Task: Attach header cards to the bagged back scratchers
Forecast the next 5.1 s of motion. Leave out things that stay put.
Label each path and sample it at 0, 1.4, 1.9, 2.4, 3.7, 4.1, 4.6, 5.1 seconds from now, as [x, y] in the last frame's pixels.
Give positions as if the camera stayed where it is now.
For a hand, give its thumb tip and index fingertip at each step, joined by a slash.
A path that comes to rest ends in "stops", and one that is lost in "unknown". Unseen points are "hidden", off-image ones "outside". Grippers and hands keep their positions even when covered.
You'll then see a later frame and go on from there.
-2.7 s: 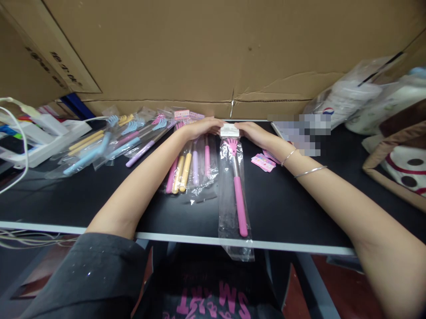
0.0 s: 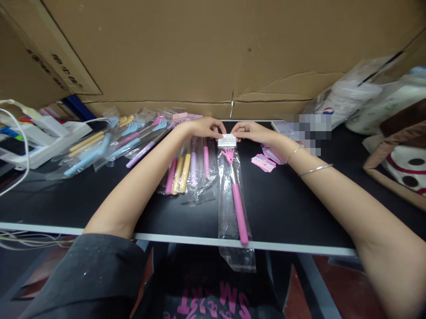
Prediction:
pink header card with white back: [227, 141] [227, 141] [227, 141] [232, 131] [223, 141] [228, 136] stops
left hand: [223, 139]/[224, 136] [219, 141]/[224, 138] [220, 138]/[226, 133] [233, 127]/[236, 124] [231, 133]/[227, 131] [223, 137]/[225, 131] stops
right hand: [230, 136]/[232, 135] [232, 137]/[231, 136] [231, 140]/[229, 135] [227, 140]/[227, 134] [228, 137]/[228, 129] [233, 135]/[231, 126] [234, 136]/[231, 129] [236, 136]/[231, 130]

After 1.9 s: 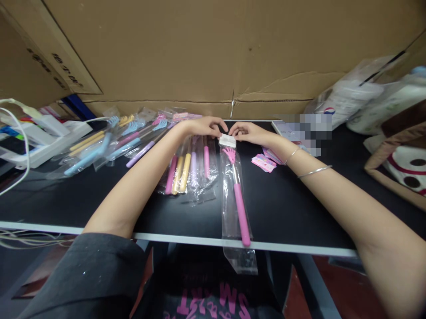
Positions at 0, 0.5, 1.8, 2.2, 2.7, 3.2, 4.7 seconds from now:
pink header card with white back: [228, 141] [233, 131] [224, 140] [229, 136] [229, 136] [230, 136] [231, 138]
left hand: [221, 138]/[226, 133] [234, 126]/[237, 124] [231, 133]/[228, 131] [224, 136]/[226, 131] [222, 136]/[227, 130] [224, 135]/[229, 131] [224, 136]/[230, 134]
right hand: [231, 140]/[230, 135] [228, 139]/[228, 134] [229, 137]/[228, 129] [234, 135]/[232, 126] [234, 135]/[232, 128] [236, 136]/[232, 129] [237, 135]/[231, 132]

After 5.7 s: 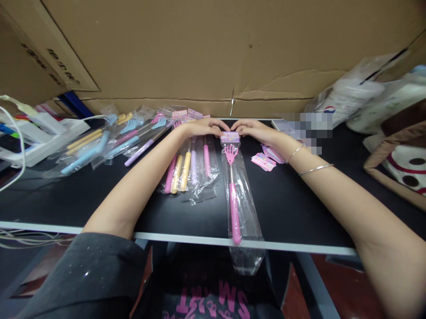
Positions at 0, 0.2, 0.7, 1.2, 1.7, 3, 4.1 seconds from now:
bagged pink back scratcher: [233, 192] [232, 192] [233, 192] [232, 193] [233, 192] [231, 190] [191, 151]
pink header card with white back: [230, 137] [230, 137] [230, 137] [231, 137] [230, 138] [223, 130] [185, 111]
left hand: [223, 136]/[230, 133] [223, 136]/[231, 133] [222, 136]/[231, 133] [223, 136]/[231, 134] [223, 136]/[231, 134] [219, 123]/[224, 122] [180, 107]/[182, 103]
right hand: [238, 134]/[231, 130] [238, 135]/[231, 130] [238, 135]/[232, 130] [235, 130]/[231, 130] [235, 132]/[231, 130] [229, 136]/[228, 137] [202, 155]/[198, 154]

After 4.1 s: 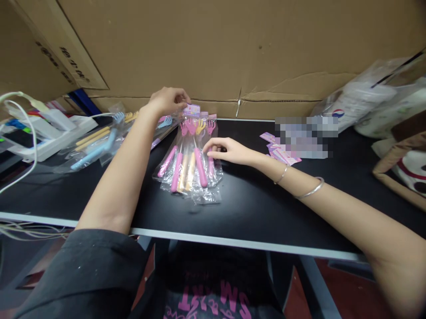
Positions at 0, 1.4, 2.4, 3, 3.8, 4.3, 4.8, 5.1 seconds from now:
pink header card with white back: [192, 111] [200, 116] stops
bagged purple back scratcher: [160, 138] [160, 138] [160, 130] [170, 113] [238, 141] [249, 152] [249, 164] [250, 171]
left hand: [186, 107]/[188, 103] [160, 141]/[152, 138] [158, 141]/[149, 136] [158, 129]/[154, 123] [238, 147]/[238, 131] [256, 164]/[255, 153] [259, 178]/[256, 172] [254, 181]/[259, 182]
right hand: [207, 155]/[204, 154] [210, 153]/[206, 156] [214, 149]/[208, 150] [225, 136]/[220, 136] [252, 110]/[250, 119] [248, 124]/[251, 120] [245, 127]/[248, 123] [247, 129]/[244, 125]

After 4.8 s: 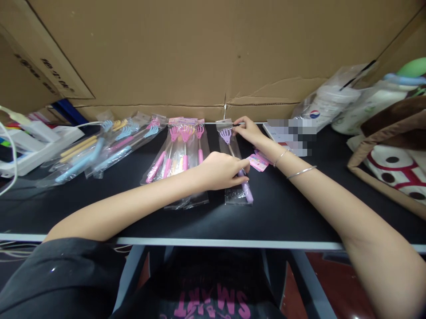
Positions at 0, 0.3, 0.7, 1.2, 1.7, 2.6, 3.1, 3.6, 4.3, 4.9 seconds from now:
bagged purple back scratcher: [237, 165] [239, 172] [239, 172] [237, 173] [248, 181] [236, 183] stops
left hand: [246, 178]/[243, 172] [241, 181]/[246, 181] [235, 166]/[243, 171] [238, 162]/[237, 168] [249, 171]/[250, 177] [223, 175]/[238, 173] [220, 161]/[235, 162] [215, 163]/[234, 164] stops
right hand: [233, 129]/[234, 125] [235, 131]/[232, 127] [234, 132]/[231, 128] [239, 126]/[241, 124] [246, 126]/[246, 126] [244, 132]/[241, 132] [246, 136]/[244, 134] [249, 145]/[249, 139] [248, 139]/[247, 136] [243, 141]/[245, 134]

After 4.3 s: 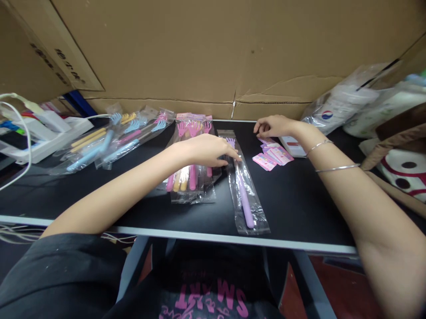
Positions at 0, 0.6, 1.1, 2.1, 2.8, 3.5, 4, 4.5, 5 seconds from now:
bagged purple back scratcher: [240, 182] [240, 182] [241, 184] [240, 188] stops
pink header card with white back: [264, 139] [257, 137] [253, 136] [254, 137] [254, 141] [253, 139] [252, 142] [247, 138] [249, 138]
right hand: [256, 138]/[254, 135] [250, 139]/[252, 133] [246, 140]/[247, 132] [247, 141]/[247, 132] [246, 141]/[247, 137] [248, 145]/[247, 135] [245, 147]/[246, 139] [242, 142]/[243, 136] [245, 144]/[246, 137]

